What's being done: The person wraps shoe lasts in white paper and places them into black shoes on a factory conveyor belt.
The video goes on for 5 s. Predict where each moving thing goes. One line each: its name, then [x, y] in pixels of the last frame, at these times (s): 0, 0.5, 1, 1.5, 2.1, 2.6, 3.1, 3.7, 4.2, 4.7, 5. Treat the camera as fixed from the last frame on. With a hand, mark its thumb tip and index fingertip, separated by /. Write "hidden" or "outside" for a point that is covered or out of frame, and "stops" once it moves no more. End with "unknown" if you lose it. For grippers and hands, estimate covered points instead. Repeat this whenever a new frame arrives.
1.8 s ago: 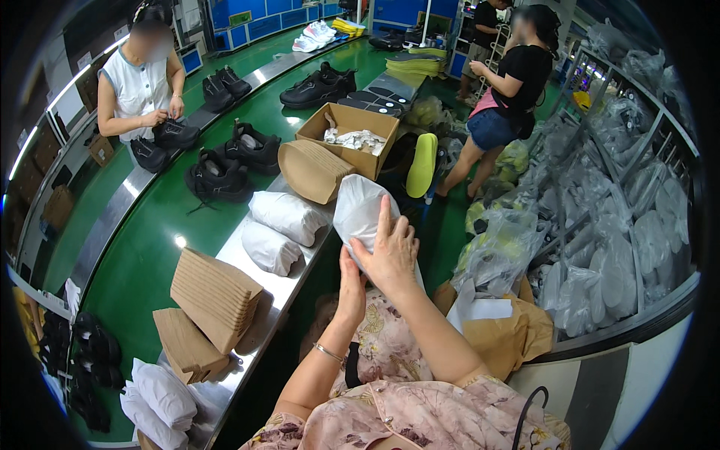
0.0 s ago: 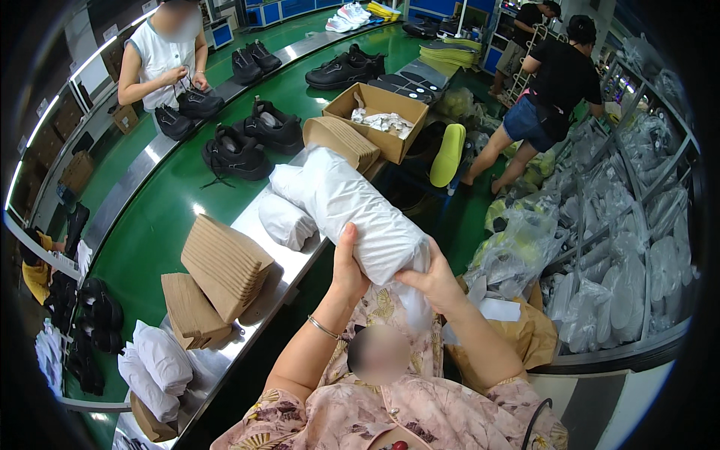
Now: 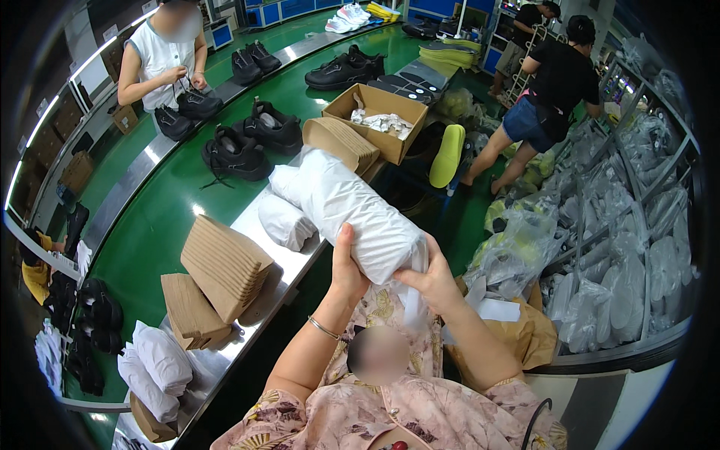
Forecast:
white paper-wrapped shoe form: [360, 215] [355, 220] [353, 210] [348, 216] [362, 216] [349, 258] [294, 212] [279, 220] stops
left hand: [347, 225]/[370, 217] [323, 223]/[356, 202] [344, 225]/[366, 213] [346, 237]/[362, 219] [359, 235]/[370, 221] [303, 220]/[307, 223] [274, 171]/[271, 190] [190, 161]/[179, 155] [226, 243]/[210, 227] [244, 241]/[226, 221] [229, 247]/[211, 228]
right hand: [397, 271]/[410, 230] [408, 259]/[405, 244] [396, 252]/[404, 225] [422, 243]/[403, 229] [373, 265]/[418, 227] [383, 292]/[398, 250] [294, 230]/[319, 197] [309, 246]/[321, 217] [232, 235]/[234, 244] [257, 224]/[260, 229] [257, 221]/[262, 225]

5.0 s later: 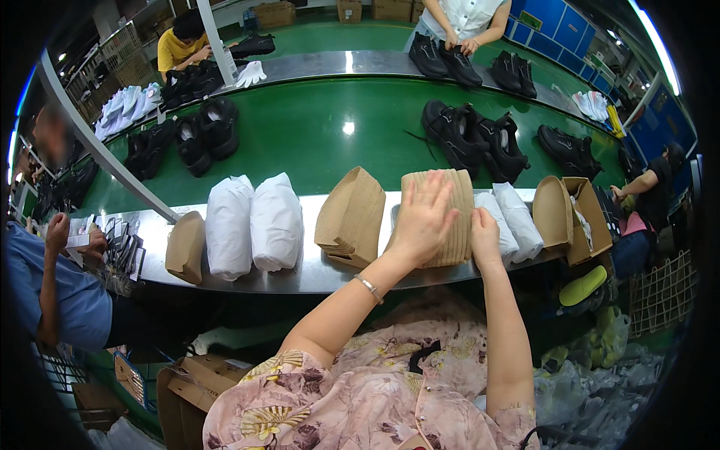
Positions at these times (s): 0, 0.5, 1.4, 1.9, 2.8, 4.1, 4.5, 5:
short stack of cardboard shoe forms: [351, 217] [355, 220] [353, 219] [355, 229] [348, 235] [363, 245] stops
brown cardboard shoe form: hidden hidden hidden hidden [336, 213] [525, 316] [518, 332] [516, 339]
left hand: [462, 215]/[457, 185] [360, 190]/[355, 192] [341, 207]/[347, 202] [339, 205]/[344, 204] [344, 214]/[346, 208] [515, 307]/[520, 301] [515, 319]/[514, 314] [517, 325]/[514, 322]
right hand: [474, 210]/[470, 215] [408, 215]/[412, 196] [348, 222]/[349, 200] [346, 217]/[347, 203] [352, 199]/[353, 192] unknown

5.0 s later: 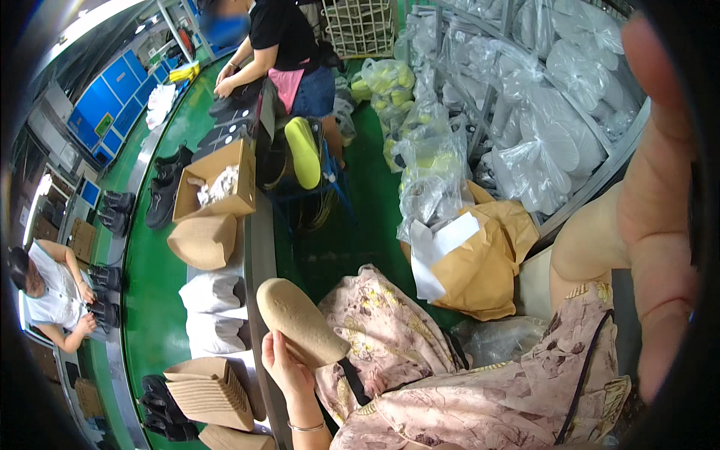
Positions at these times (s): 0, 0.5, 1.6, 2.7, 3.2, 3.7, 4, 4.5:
brown cardboard shoe form: [300, 323] [323, 313] [311, 302] [278, 265] [245, 291] [234, 299] [249, 300] [257, 314]
white wrapping paper sheet: [441, 247] [441, 247] [438, 254] [323, 231] [288, 294] [275, 322] [275, 312] [276, 320]
left hand: [278, 336]/[281, 328] [300, 321]/[305, 319] [297, 301]/[303, 299] [285, 275]/[286, 279] [276, 312]/[265, 299] [267, 321]/[259, 313] [273, 316]/[271, 312] [291, 330]/[289, 324]
right hand: [504, 239]/[531, 125] [426, 210]/[426, 197] [430, 250]/[434, 252] [310, 279]/[314, 276] [260, 315]/[246, 284] [246, 312]/[241, 291] [270, 309]/[269, 299] [272, 339]/[246, 320]

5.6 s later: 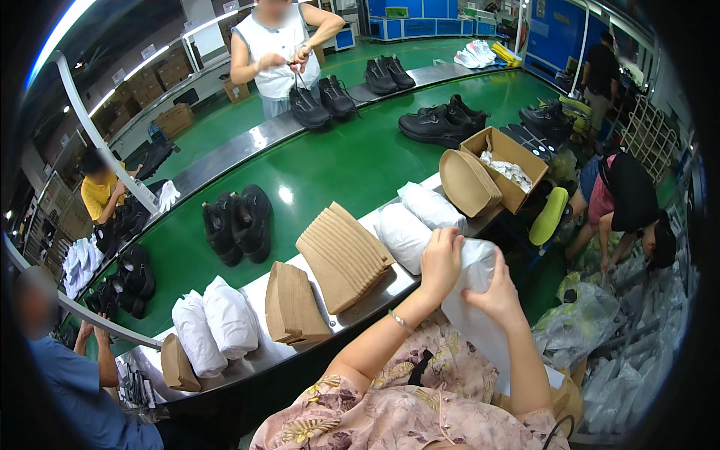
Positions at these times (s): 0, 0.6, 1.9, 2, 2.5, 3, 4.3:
brown cardboard shoe form: [475, 278] [472, 253] [457, 245] [462, 246] [465, 244] [473, 246] [535, 227]
white wrapping paper sheet: [476, 292] [472, 266] [459, 248] [464, 249] [467, 247] [474, 247] [535, 227]
left hand: [461, 239]/[458, 235] [466, 279]/[467, 269] [447, 246]/[478, 251] [454, 250]/[483, 252] [465, 267]/[485, 251] [460, 263]/[505, 248] [518, 231]/[485, 203]
right hand: [468, 293]/[504, 245] [480, 272]/[498, 242] [479, 299]/[500, 267] [489, 301]/[512, 273] [495, 295]/[508, 275] [510, 301]/[512, 252] [531, 267]/[568, 252]

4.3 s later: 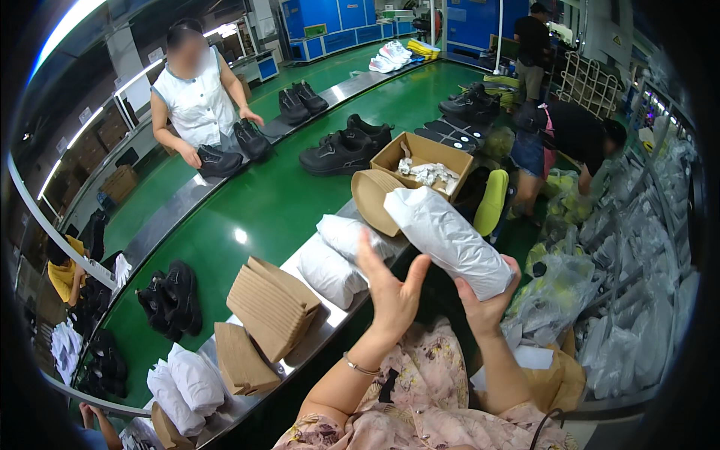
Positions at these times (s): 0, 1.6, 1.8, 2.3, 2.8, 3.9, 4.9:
brown cardboard shoe form: [449, 241] [354, 142] [354, 149] hidden hidden hidden hidden
white wrapping paper sheet: [449, 241] [354, 142] [354, 149] hidden hidden hidden hidden
white paper-wrapped shoe form: [172, 398] [172, 398] [172, 398] [172, 398] [172, 398] [188, 412] [327, 211]
black sneaker: [360, 135] [334, 150] [335, 149] [342, 160] [328, 137] [335, 149] [335, 149]
left hand: [424, 255]/[382, 232] [343, 142]/[340, 146] [344, 141]/[342, 145] [347, 144]/[345, 147] [341, 120]/[327, 113] [211, 434]/[197, 441] [300, 175]/[317, 182]
right hand: [454, 285]/[496, 257] [365, 150]/[361, 134] [364, 155]/[362, 145] [360, 161]/[358, 156] [371, 123]/[368, 123] [292, 234]/[291, 239] [347, 193]/[331, 206]

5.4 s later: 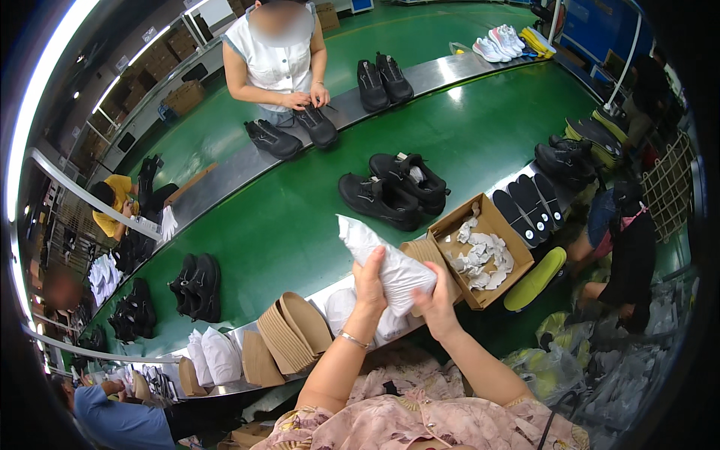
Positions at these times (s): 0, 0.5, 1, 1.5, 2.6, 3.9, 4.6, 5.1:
white paper-wrapped shoe form: [388, 264] [410, 240] [400, 205] [384, 209] hidden hidden hidden hidden
black sneaker: [380, 201] [380, 201] [366, 202] [364, 197] [368, 213] stops
brown cardboard shoe form: hidden hidden hidden hidden hidden [298, 342] [305, 324] [372, 403]
left hand: [380, 250]/[380, 243] [376, 210]/[376, 212] [390, 193]/[374, 187] [378, 189]/[371, 193] [359, 197]/[347, 182] [310, 367]/[306, 360] [309, 330]/[296, 309] [351, 383]/[362, 380]
right hand: [415, 285]/[429, 265] [423, 262]/[433, 232] [418, 217]/[411, 193] [392, 218]/[389, 201] [484, 262]/[483, 253] [373, 344]/[372, 338] [327, 312]/[327, 313] [405, 395]/[395, 390]

